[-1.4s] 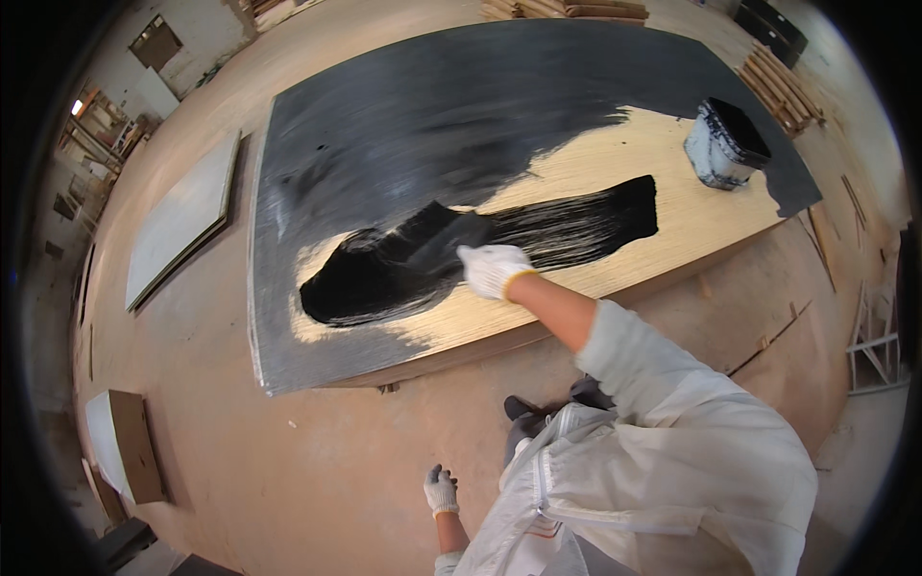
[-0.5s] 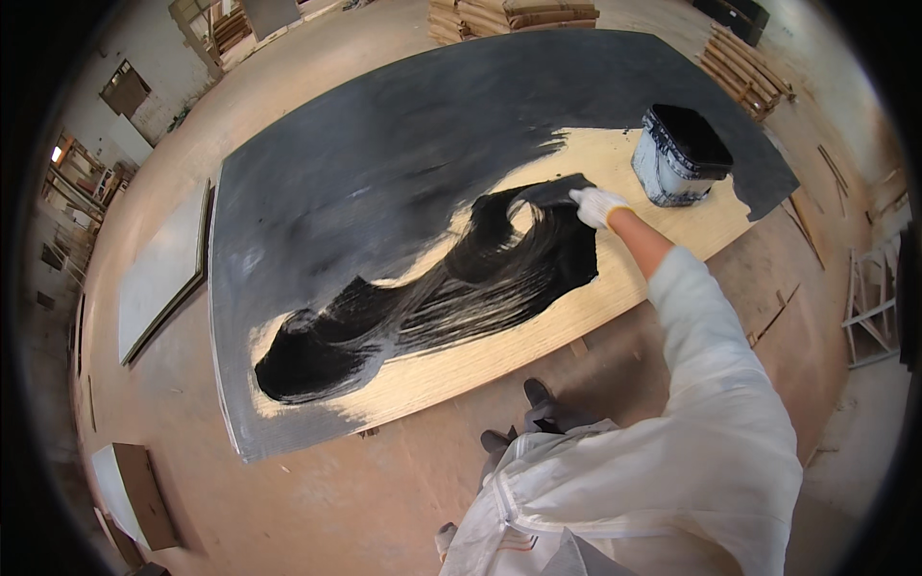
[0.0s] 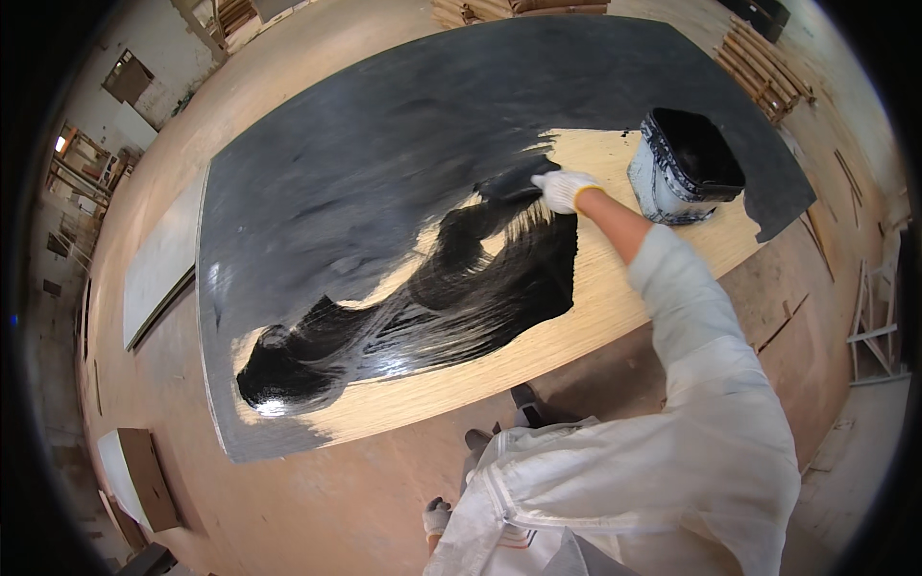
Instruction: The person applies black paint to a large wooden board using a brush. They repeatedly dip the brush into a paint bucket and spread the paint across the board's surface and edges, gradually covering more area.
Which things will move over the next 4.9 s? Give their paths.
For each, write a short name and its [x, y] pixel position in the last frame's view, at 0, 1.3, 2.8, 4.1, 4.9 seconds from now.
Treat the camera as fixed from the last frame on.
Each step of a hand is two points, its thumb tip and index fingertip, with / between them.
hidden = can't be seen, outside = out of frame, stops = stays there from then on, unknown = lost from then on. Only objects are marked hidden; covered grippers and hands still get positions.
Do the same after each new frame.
wide black paint brush: [516, 180] [578, 223] [383, 318] [253, 342] [246, 366]
left hand: [444, 497]/[442, 491] [451, 516]/[450, 510] [427, 519]/[427, 513] [407, 524]/[410, 519] [402, 522]/[404, 517]
right hand: [547, 196]/[538, 186] [614, 253]/[598, 230] [423, 331]/[412, 303] [269, 351]/[275, 337] [265, 353]/[256, 350]

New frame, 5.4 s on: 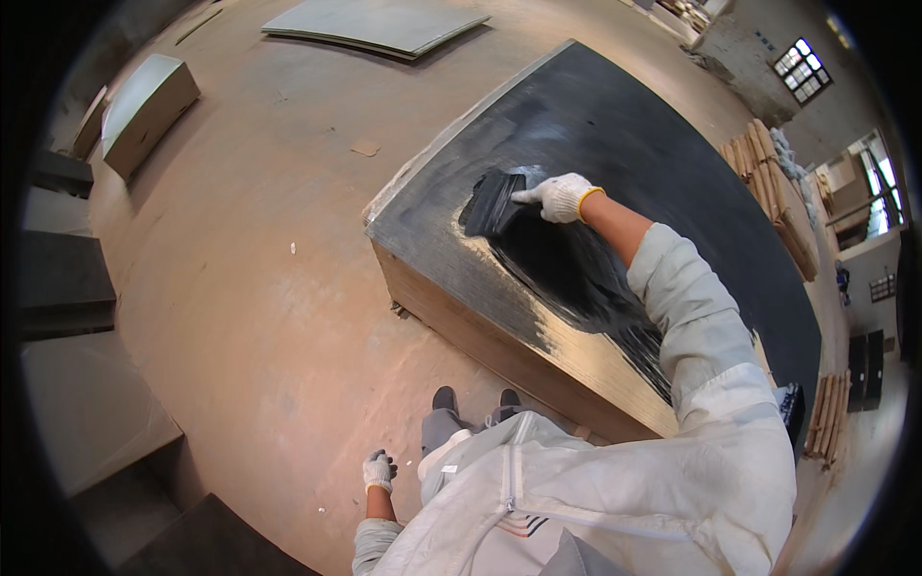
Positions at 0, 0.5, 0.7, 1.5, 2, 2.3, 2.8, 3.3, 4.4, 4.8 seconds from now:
wide black paint brush: [494, 203] [570, 260] [549, 237] [507, 260] [542, 297] [547, 308] [587, 224] [555, 322] [610, 366] [593, 321]
left hand: [381, 453]/[383, 449] [439, 495]/[437, 491] [447, 507]/[444, 502] [448, 513]/[445, 507] [443, 506]/[439, 501] [444, 510]/[440, 504] [476, 532]/[473, 527] [485, 515]/[480, 509] [527, 541]/[522, 535] [524, 554]/[519, 549]
right hand: [542, 211]/[508, 195] [609, 257]/[582, 252] [589, 228]/[563, 227] [542, 226]/[520, 235] [571, 249]/[549, 269] [591, 268]/[564, 286] [619, 216]/[593, 215] [592, 285]/[565, 304] [634, 336]/[616, 351] [630, 297]/[604, 309]

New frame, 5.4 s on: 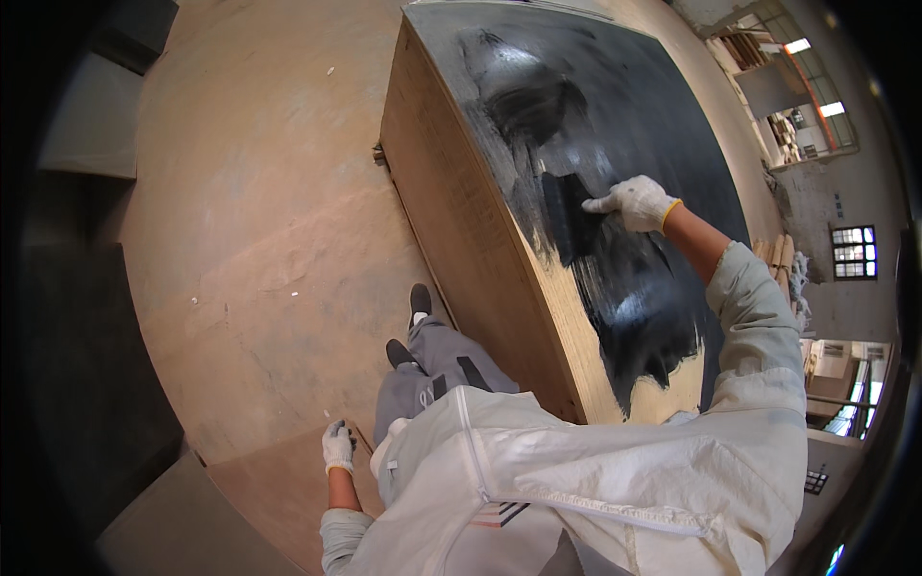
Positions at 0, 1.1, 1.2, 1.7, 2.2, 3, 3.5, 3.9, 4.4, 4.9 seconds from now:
wide black paint brush: [571, 216] [538, 224] [532, 218] [571, 293] [568, 268] [574, 277] [532, 223] [585, 221] [582, 226] [600, 302]
left hand: [342, 426]/[343, 419] [367, 445]/[367, 439] [367, 446]/[368, 440] [374, 449]/[375, 443] [372, 468]/[371, 462] [363, 466]/[361, 459] [362, 455]/[361, 448] [363, 457]/[362, 450] [354, 446]/[354, 438] [361, 449]/[359, 442]
right hand: [618, 204]/[586, 199] [593, 214]/[555, 215] [579, 205]/[544, 204] [620, 284]/[588, 281] [607, 260]/[582, 258] [616, 257]/[589, 258] [566, 213]/[545, 210] [627, 230]/[603, 219] [617, 214]/[596, 207] [637, 288]/[618, 288]

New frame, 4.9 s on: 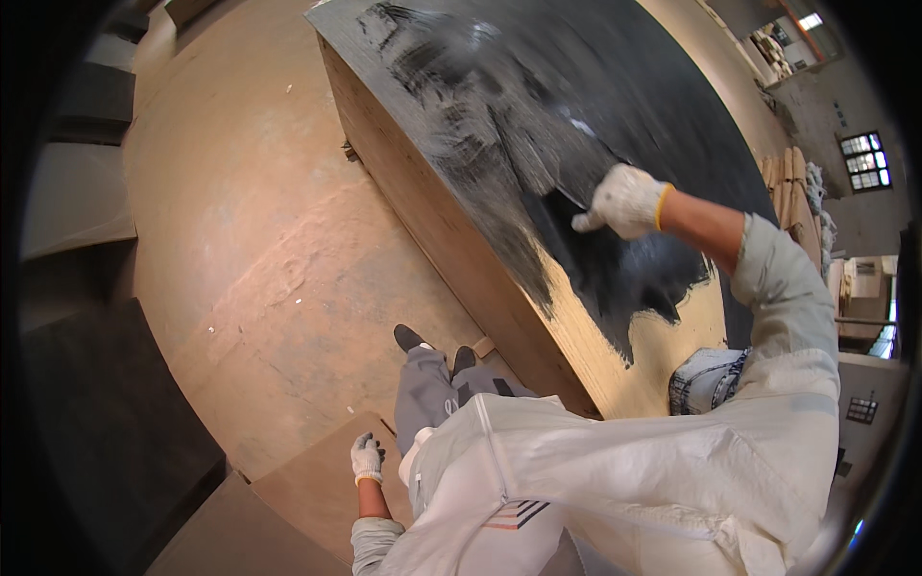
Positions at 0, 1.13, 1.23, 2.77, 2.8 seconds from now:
wide black paint brush: [566, 235] [542, 236] [559, 264] [584, 321] [593, 332]
left hand: [371, 436]/[371, 430] [379, 446]/[378, 438] [380, 447]/[380, 439] [387, 453]/[387, 446] [385, 453]/[385, 445]
right hand: [605, 210]/[585, 215] [585, 224]/[560, 224] [606, 239]/[577, 250] [624, 296]/[597, 302] [632, 303]/[605, 311]

